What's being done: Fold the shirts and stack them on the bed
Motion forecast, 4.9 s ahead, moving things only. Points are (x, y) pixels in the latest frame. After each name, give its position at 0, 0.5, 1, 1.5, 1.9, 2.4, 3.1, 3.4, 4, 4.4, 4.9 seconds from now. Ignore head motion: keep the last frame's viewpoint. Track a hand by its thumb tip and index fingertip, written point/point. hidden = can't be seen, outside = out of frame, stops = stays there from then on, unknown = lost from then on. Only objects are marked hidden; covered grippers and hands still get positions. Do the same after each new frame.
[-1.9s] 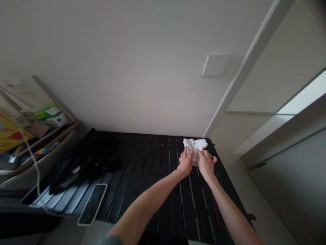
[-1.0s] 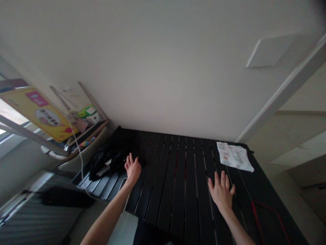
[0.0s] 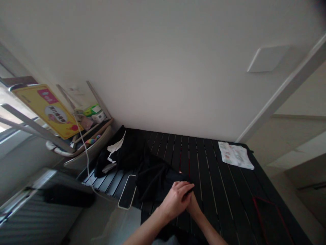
black T-shirt with small white logo: (158, 177) (176, 173) (171, 184) (169, 181) (188, 186) (184, 182) (180, 190) (183, 189) (188, 182) (184, 178) (185, 175)
left hand: (188, 194)/(195, 187) (167, 194)/(170, 186) (190, 208)/(191, 213) (182, 183)/(184, 188) (163, 185)/(162, 179) (161, 171)/(162, 167) (197, 176)/(201, 168) (174, 177)/(172, 167) (170, 169)/(181, 161) (143, 160)/(149, 152) (169, 155)/(167, 150)
right hand: (177, 189)/(176, 175) (211, 174)/(209, 171) (214, 182)/(214, 174) (191, 190)/(190, 182) (228, 180)/(245, 184) (197, 187)/(196, 174) (192, 197)/(191, 201) (190, 172)/(190, 164) (200, 162)/(202, 156) (215, 169)/(218, 164) (193, 160)/(196, 154)

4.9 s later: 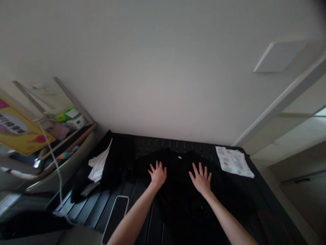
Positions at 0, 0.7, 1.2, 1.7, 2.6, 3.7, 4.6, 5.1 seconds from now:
black T-shirt with small white logo: (183, 192) (180, 175) (181, 184) (186, 189) (182, 209) (179, 208) (182, 207) (186, 208)
left hand: (164, 168)/(162, 161) (167, 155)/(165, 146) (162, 169)/(163, 159) (177, 209)/(170, 195) (151, 220)/(146, 203) (147, 172)/(145, 163) (152, 173)/(153, 160) (172, 190)/(178, 182)
right hand: (192, 172)/(195, 163) (189, 156)/(193, 149) (191, 162)/(194, 155) (200, 211)/(206, 200) (218, 244)/(218, 239) (188, 244)/(182, 226) (208, 216)/(207, 205) (207, 216)/(207, 205)

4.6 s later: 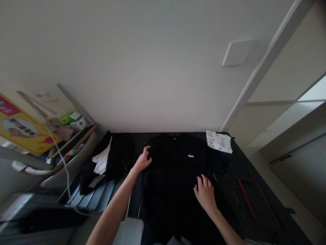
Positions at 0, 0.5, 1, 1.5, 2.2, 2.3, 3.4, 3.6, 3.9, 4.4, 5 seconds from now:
black T-shirt with small white logo: (176, 180) (180, 181) (178, 179) (182, 179) (186, 179) (186, 181) (192, 210) (192, 216) (197, 228) (199, 242) (192, 221)
left hand: (150, 158)/(150, 147) (168, 169)/(172, 162) (165, 156)/(168, 155) (168, 161)/(165, 151) (169, 193)/(167, 187) (168, 194)/(167, 187) outside outside/(154, 242) outside/(151, 239) outside outside
right hand: (198, 186)/(197, 178) (197, 186)/(197, 178) (178, 171)/(179, 161) (176, 149)/(174, 149) (190, 158)/(191, 151) (188, 163)/(188, 155) (179, 181)/(174, 179) (180, 196)/(175, 186) outside outside (185, 206)/(181, 192)

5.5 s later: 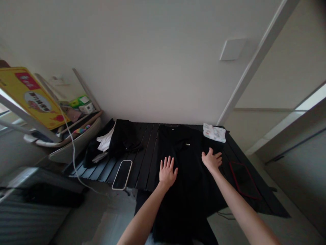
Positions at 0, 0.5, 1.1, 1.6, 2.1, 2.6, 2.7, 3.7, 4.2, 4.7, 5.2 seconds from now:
black T-shirt with small white logo: (184, 170) (185, 163) (174, 164) (178, 171) (178, 176) (175, 176) (176, 177) (175, 183) (176, 181) (174, 174) (176, 180)
left hand: (177, 169)/(175, 159) (177, 168)/(175, 156) (178, 168)/(174, 158) (177, 169)/(175, 158) (174, 170)/(175, 162) (155, 203)/(168, 193) (151, 206)/(166, 199) (162, 216)/(170, 211) (166, 239)/(169, 236) (169, 198)/(165, 200) (171, 215)/(172, 214)
right hand: (205, 152)/(211, 149) (200, 145)/(206, 139) (160, 148)/(160, 141) (189, 172)/(192, 172) (198, 206)/(191, 193) (213, 227)/(194, 206) (211, 237)/(193, 216) (210, 227)/(204, 225) (218, 241)/(203, 234) (203, 230)/(185, 199) (209, 223)/(193, 221)

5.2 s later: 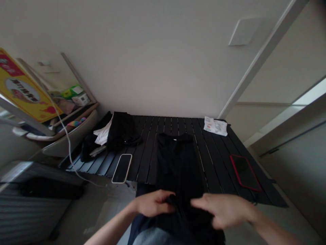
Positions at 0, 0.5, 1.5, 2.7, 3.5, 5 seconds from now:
black T-shirt with small white logo: (178, 174) (177, 159) (175, 160) (221, 134) (217, 134) (217, 134)
black garment with white tag: (133, 139) (133, 139) (133, 139) (133, 139) (129, 138) (142, 147)
plain white garment: (102, 134) (102, 134) (102, 134) (102, 134) (102, 134) (112, 137)
plain black garment: (119, 130) (119, 130) (119, 130) (119, 130) (119, 130) (130, 133)
left hand: (174, 211)/(175, 209) (166, 130)/(163, 127) (166, 152)/(163, 144) (206, 144)/(203, 134) (133, 142)/(134, 139) (128, 146)/(124, 139)
right hand: (213, 217)/(197, 215) (184, 135)/(187, 126) (184, 149)/(189, 143) (211, 137)/(215, 130) (209, 143)/(209, 138) (152, 161)/(149, 150)

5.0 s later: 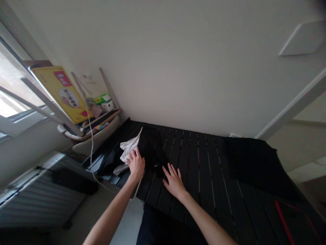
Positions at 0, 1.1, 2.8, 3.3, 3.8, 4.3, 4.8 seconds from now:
black garment with white tag: (156, 162) (167, 151) (175, 177) (173, 175) (172, 174) (191, 176) (187, 175)
plain white garment: (129, 146) (121, 144) (120, 138) stops
plain black garment: (147, 144) (143, 135) (141, 146) (128, 146) stops
left hand: (143, 158)/(140, 150) (136, 147)/(139, 145) (156, 154)/(156, 150) (142, 151)/(140, 149) (183, 180)/(185, 166) (170, 152)/(168, 148) (167, 163)/(166, 152)
right hand: (166, 181)/(163, 167) (211, 144)/(207, 136) (210, 177)/(205, 162) (217, 181)/(211, 166) (208, 172)/(206, 160) (208, 153)/(214, 139) (199, 174)/(201, 166)

